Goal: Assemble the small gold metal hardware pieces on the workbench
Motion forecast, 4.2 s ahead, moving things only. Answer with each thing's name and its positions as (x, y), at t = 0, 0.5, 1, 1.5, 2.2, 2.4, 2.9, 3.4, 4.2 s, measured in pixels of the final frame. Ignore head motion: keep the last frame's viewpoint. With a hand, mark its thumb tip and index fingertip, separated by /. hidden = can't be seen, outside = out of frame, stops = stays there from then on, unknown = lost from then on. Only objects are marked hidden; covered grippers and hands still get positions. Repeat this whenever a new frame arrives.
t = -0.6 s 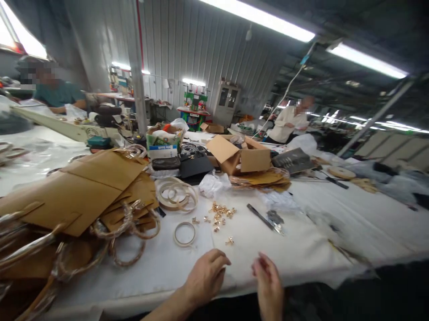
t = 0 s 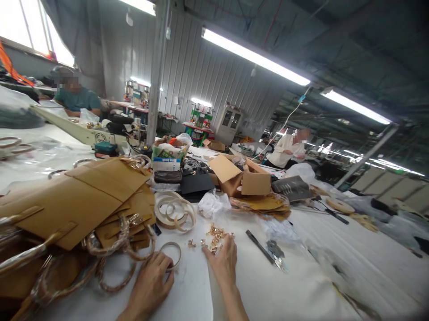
thin tape roll: (170, 255) (170, 253) (174, 258) (177, 251) (169, 259) (168, 262) (166, 264) (167, 265) hidden
left hand: (169, 270)/(173, 270) (170, 269)/(175, 266) (175, 271)/(178, 271) (177, 264)/(179, 262) (178, 272)/(183, 261) (179, 275)/(184, 273) (178, 274)/(181, 277) (177, 278)/(182, 277) (177, 270)/(181, 273)
right hand: (205, 246)/(228, 234) (198, 238)/(218, 223) (204, 226)/(215, 220) (184, 270)/(187, 256) (186, 270)/(185, 272) (185, 273)/(185, 277) (198, 265)/(196, 263) (184, 276)/(180, 276) (172, 293)/(168, 296)

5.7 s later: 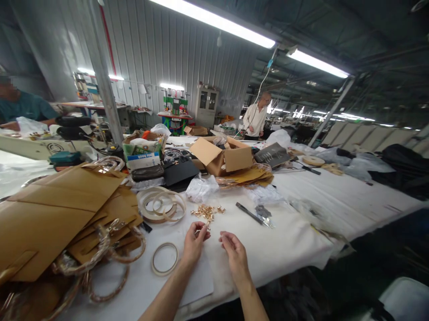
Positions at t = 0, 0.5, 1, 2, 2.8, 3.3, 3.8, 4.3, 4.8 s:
small gold hardware piece: (207, 231) (209, 228) (207, 228) (208, 234) (221, 232) (249, 227) stops
left hand: (206, 226)/(205, 227) (208, 227)/(207, 228) (208, 230)/(206, 231) (211, 233)/(208, 234) (213, 245)/(216, 236) (172, 283)/(181, 275) (173, 268)/(178, 256) (170, 270)/(176, 257) (169, 266)/(173, 254)
right hand: (223, 236)/(221, 235) (213, 233)/(210, 230) (210, 231)/(208, 229) (213, 235)/(211, 232) (227, 231)/(224, 233) (248, 227)/(251, 225) (203, 230)/(201, 225) (195, 231)/(198, 222) (175, 261)/(172, 251)

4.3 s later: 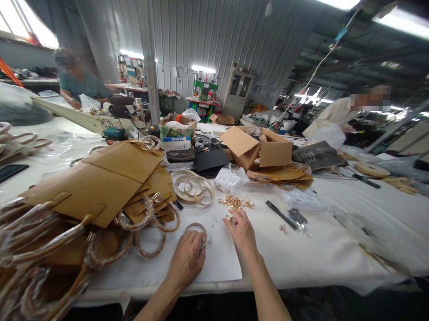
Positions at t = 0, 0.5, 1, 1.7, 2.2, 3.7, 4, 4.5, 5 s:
small gold hardware piece: hidden hidden hidden hidden hidden (251, 243) (244, 241) (241, 242) (239, 243)
left hand: (202, 248)/(208, 238) (202, 244)/(206, 234) (199, 244)/(208, 236) (203, 244)/(210, 243) (203, 238)/(207, 239) (251, 248)/(253, 248) (247, 247)/(242, 240) (243, 246)/(240, 240) (243, 245)/(240, 240)
right hand: (226, 219)/(228, 210) (208, 241)/(206, 232) (212, 243)/(209, 244) (213, 244)/(209, 244) (220, 249)/(218, 252) (257, 240)/(256, 241) (252, 240)/(247, 236) (248, 239)/(243, 236) (246, 239)/(240, 237)

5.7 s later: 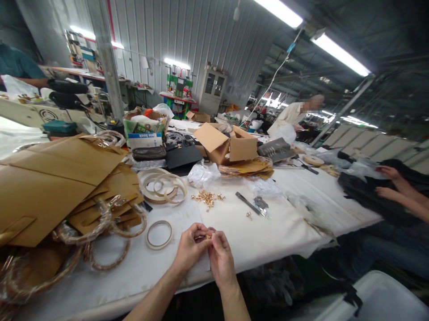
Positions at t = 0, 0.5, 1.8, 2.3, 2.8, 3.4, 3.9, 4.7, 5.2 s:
small gold hardware piece: (208, 237) (208, 237) (210, 234) (210, 236) (210, 236) (212, 239) (216, 239) (253, 212) (253, 215)
left hand: (214, 240)/(206, 233) (216, 239)/(208, 234) (215, 239)/(217, 232) (216, 242)/(217, 236) (213, 238)/(211, 225) (216, 242)/(213, 238) (218, 244)/(218, 235) (216, 243)/(220, 239) (216, 241)/(218, 235)
right hand: (216, 235)/(214, 239) (216, 235)/(213, 233) (215, 236)/(213, 235) (216, 238)/(214, 240) (244, 261)/(240, 268) (219, 245)/(216, 238) (222, 236)/(219, 239) (258, 209)/(254, 210) (259, 210)/(257, 209)

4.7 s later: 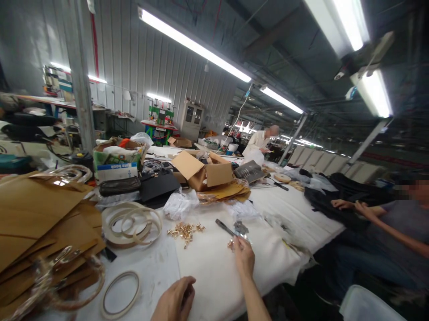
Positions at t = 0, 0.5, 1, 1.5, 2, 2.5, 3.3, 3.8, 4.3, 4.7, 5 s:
thin tape roll: (121, 294) (121, 294) (121, 294) (121, 294) (123, 292) (123, 288) (126, 285) (123, 292) stops
small gold hardware piece: hidden hidden hidden hidden hidden hidden hidden hidden (186, 241) (184, 261) (181, 262)
dark utility knife: (227, 229) (232, 231) (240, 239) stops
left hand: (192, 291)/(197, 285) (192, 288)/(195, 280) (190, 300)/(192, 279) (132, 310)/(138, 298) (124, 316)/(133, 299) (130, 303)/(142, 298) (140, 299)/(143, 300) (143, 291)/(143, 265) (187, 247)/(192, 241) (185, 257)/(185, 259) (181, 264)/(178, 267)
right hand: (237, 238)/(234, 239) (238, 238)/(237, 238) (242, 247)/(246, 243) (156, 292)/(159, 281) (136, 302)/(131, 301) (145, 301)/(138, 304) (142, 310)/(138, 309) (208, 270)/(207, 272) (201, 275)/(201, 276) (201, 273)/(201, 273) (196, 262)/(196, 260)

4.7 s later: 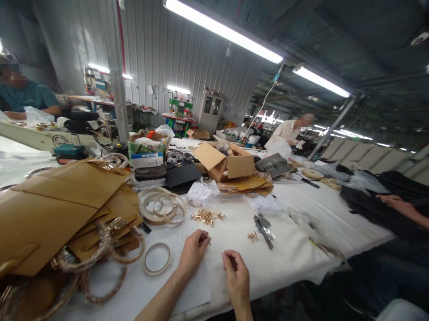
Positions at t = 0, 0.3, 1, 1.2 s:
right hand: (224, 254)/(224, 254) (221, 244)/(220, 243) (213, 248)/(211, 245) (213, 248)/(210, 247)

